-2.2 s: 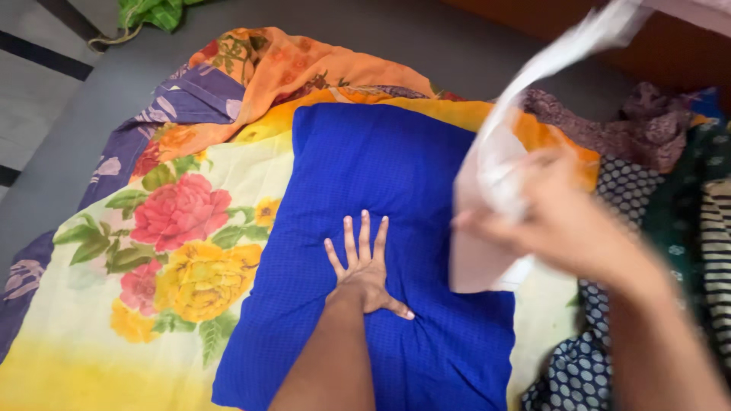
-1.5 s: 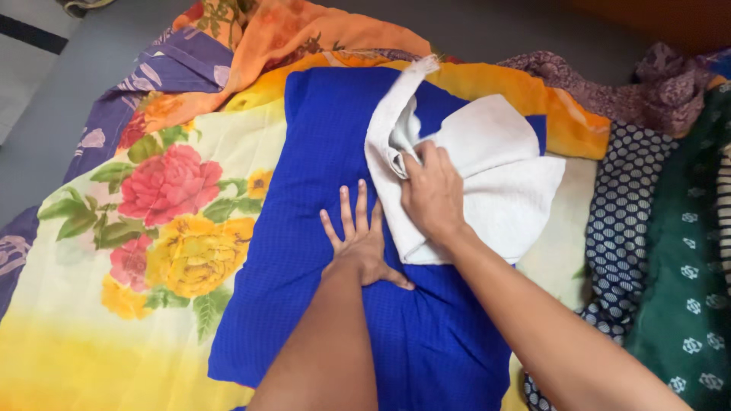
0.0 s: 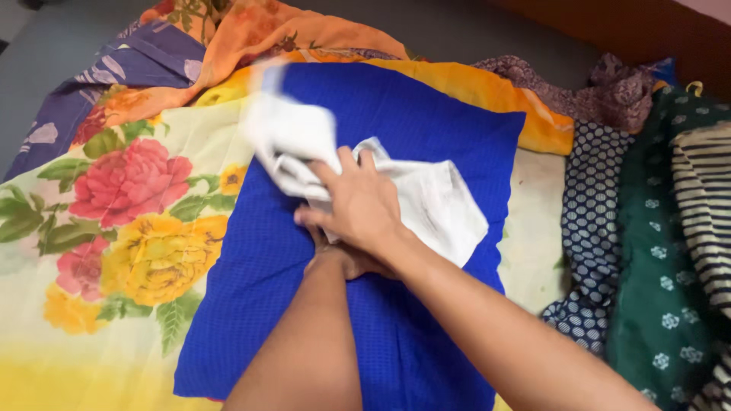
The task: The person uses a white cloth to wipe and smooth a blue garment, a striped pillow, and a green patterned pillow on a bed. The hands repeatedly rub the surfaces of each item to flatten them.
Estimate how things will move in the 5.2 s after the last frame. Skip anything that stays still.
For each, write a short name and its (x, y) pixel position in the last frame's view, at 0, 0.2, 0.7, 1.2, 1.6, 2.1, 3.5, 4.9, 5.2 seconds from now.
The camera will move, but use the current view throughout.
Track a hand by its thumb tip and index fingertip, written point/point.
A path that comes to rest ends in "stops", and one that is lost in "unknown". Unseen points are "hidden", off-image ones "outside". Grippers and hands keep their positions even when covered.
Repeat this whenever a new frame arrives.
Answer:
white cloth: (383, 183) (392, 155) (369, 189) (469, 236) (383, 289) (406, 290) hidden (377, 162) (339, 169)
blue pillow: (365, 234) (365, 234) (365, 234) (365, 234) (365, 234) (365, 234) (368, 180) (372, 243) (372, 243)
left hand: (407, 274)/(385, 201) (404, 276)/(366, 184) (287, 161)/(278, 139) (355, 190)/(346, 171) (366, 242)/(348, 181) (371, 247)/(339, 188) outside/(724, 162) (375, 254)/(363, 206) (374, 247)/(357, 198)
right hand: (320, 205)/(325, 162) (383, 184)/(396, 146) (326, 219)/(334, 192) (464, 258)/(471, 236) (407, 306)/(400, 269) (412, 315)/(415, 280) (493, 198)/(509, 169) (353, 239)/(332, 204) (348, 215)/(327, 189)

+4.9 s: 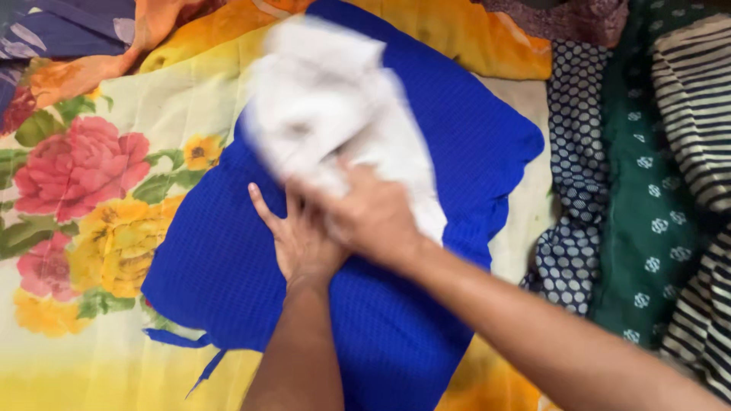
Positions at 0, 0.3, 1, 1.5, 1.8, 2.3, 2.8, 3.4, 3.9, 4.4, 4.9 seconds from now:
white cloth: (337, 126) (297, 140) (461, 107) (338, 131) (334, 120) (311, 261) (489, 148) (450, 91) (429, 156) (403, 149) (385, 261)
left hand: (354, 223)/(332, 176) (351, 217)/(323, 169) (339, 193)/(318, 147) (336, 191)/(309, 157) (330, 188)/(297, 152) (255, 123)/(238, 114) (348, 205)/(314, 163) (344, 209)/(317, 166) (343, 208)/(317, 163) (346, 212)/(319, 168) (332, 221)/(322, 175)
right hand: (326, 212)/(296, 180) (317, 188)/(288, 164) (462, 93)/(466, 56) (366, 171)/(338, 140) (366, 166)/(338, 136) (344, 319)/(307, 301) (528, 178)/(537, 146) (475, 124)/(449, 91) (442, 230)/(430, 184) (445, 212)/(431, 169) (449, 311)/(433, 273)

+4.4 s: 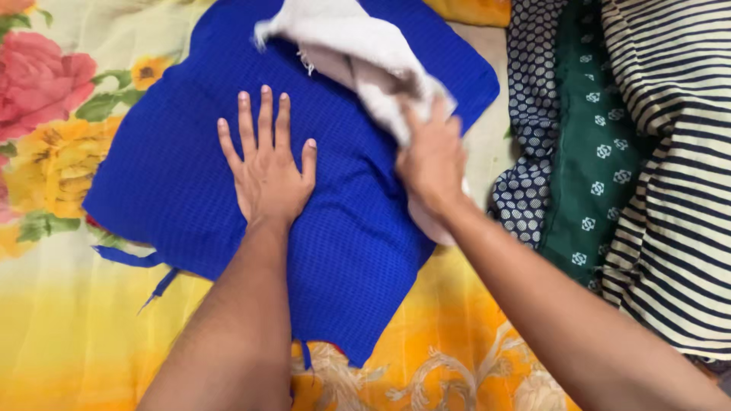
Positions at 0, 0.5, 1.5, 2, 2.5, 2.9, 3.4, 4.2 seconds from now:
white cloth: (371, 74) (350, 188) (310, 23) outside (313, 134) (441, 75) (376, 232) (294, 131)
left hand: (312, 143)/(283, 94) (298, 156)/(287, 106) (306, 154)/(276, 98) (301, 156)/(274, 100) (295, 171)/(272, 118) (294, 152)/(270, 95) (286, 148)/(279, 126) (358, 168)/(330, 108)
right hand: (413, 145)/(399, 97) (413, 236)/(397, 198) (309, 46)/(290, 1) (386, 11)/outside (367, 195)/(339, 173) (457, 134)/(468, 90) (377, 253)/(362, 209) (380, 141)/(413, 99)

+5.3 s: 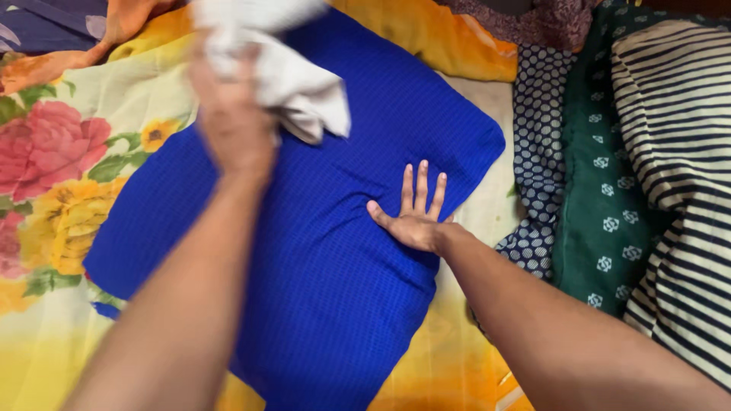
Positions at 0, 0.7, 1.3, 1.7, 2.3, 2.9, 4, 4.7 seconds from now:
white cloth: (274, 63) (306, 228) (304, 292) (309, 206) outside outside (490, 230) (403, 153)
black and white striped pillow: (680, 194) (680, 194) (680, 194) (680, 194) (680, 194) (724, 272) (346, 252) (346, 261)
left hand: (250, 108)/(255, 51) (297, 311)/(310, 292) (318, 378)/(328, 350) (308, 230)/(281, 187) outside/(701, 173) outside/(613, 192) (299, 193)/(253, 148) (290, 182)/(246, 146)
right hand: (370, 209)/(410, 171) (372, 211)/(410, 166) (371, 205)/(416, 165) (401, 194)/(400, 180) outside outside (589, 153)/(568, 166) (358, 180)/(382, 106)

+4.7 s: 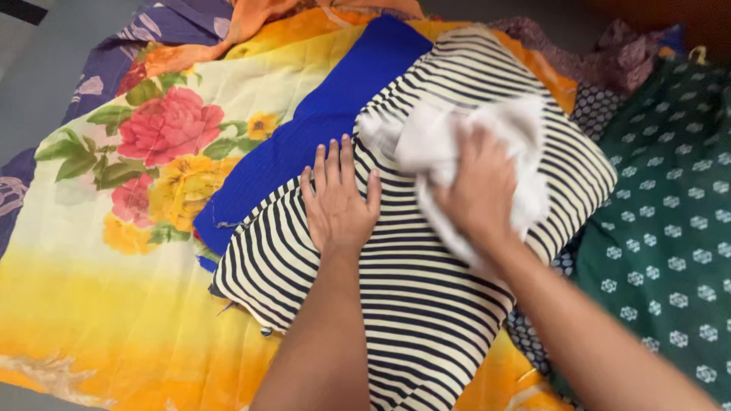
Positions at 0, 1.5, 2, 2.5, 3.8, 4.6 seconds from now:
white cloth: (474, 160) (514, 157) (410, 191) (330, 363) (406, 177) hidden
left hand: (374, 172)/(343, 138) (367, 165)/(342, 124) (294, 169)/(335, 158) (351, 241)/(326, 191) (386, 218)/(364, 184) (386, 217)/(369, 174)
right hand: (430, 178)/(463, 118) (488, 185)/(519, 139) (386, 238)/(417, 180) outside/(305, 358) (395, 208)/(399, 154) unknown

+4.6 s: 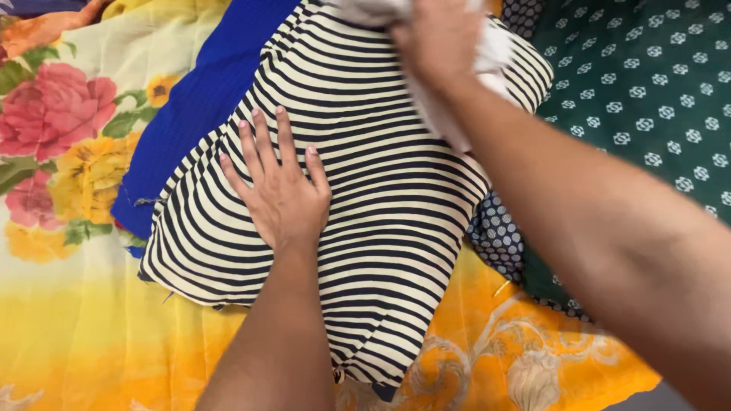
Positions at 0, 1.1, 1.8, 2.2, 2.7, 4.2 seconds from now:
white cloth: hidden (395, 98) (383, 191) (479, 161) hidden (312, 87)
black and white striped pillow: (348, 171) (348, 171) (348, 171) (372, 184) (351, 48) (322, 168)
left hand: (309, 152)/(277, 109) (306, 144)/(276, 99) (289, 151)/(204, 132) (322, 149)/(280, 130) unknown

